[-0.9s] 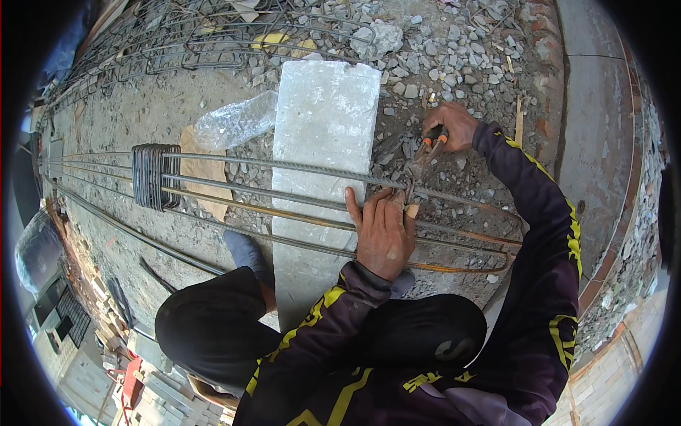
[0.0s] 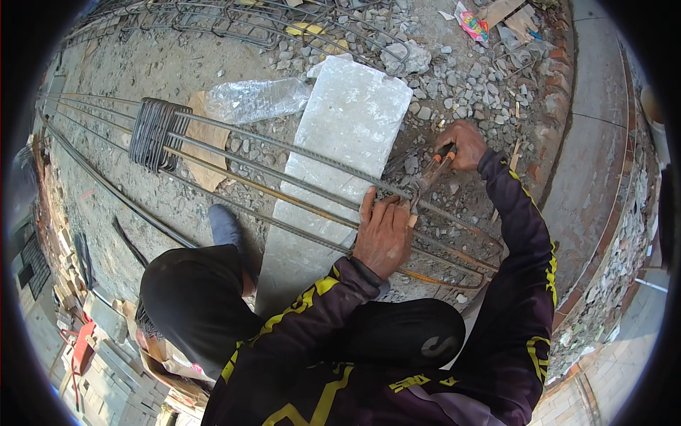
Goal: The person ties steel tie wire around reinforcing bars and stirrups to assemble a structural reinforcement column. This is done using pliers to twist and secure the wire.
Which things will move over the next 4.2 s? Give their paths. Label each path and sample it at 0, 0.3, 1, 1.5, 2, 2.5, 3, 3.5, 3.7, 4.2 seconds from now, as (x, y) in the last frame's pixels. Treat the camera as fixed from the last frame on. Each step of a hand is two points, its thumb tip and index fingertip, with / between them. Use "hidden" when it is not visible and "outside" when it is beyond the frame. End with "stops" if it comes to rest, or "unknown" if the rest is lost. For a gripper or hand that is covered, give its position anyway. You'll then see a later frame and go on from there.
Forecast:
orange and black handled pliers: (436, 169) (463, 187) (459, 160) (442, 159) (438, 166) (458, 165) (465, 200) (469, 204) (461, 178) (447, 202)
left hand: (409, 220)/(407, 205) (411, 220)/(408, 204) (415, 220)/(410, 210) (414, 224)/(411, 213) (410, 222)/(408, 208) (413, 219)/(410, 207) (418, 219)/(412, 213) stops
right hand: (444, 162)/(439, 151) (506, 217)/(497, 182) (484, 139)/(468, 131) (456, 144)/(439, 135) (446, 156)/(432, 148) (489, 176)/(496, 163) (479, 225)/(497, 223) (490, 230)/(497, 196) (509, 193)/(481, 147) (461, 205)/(484, 218)

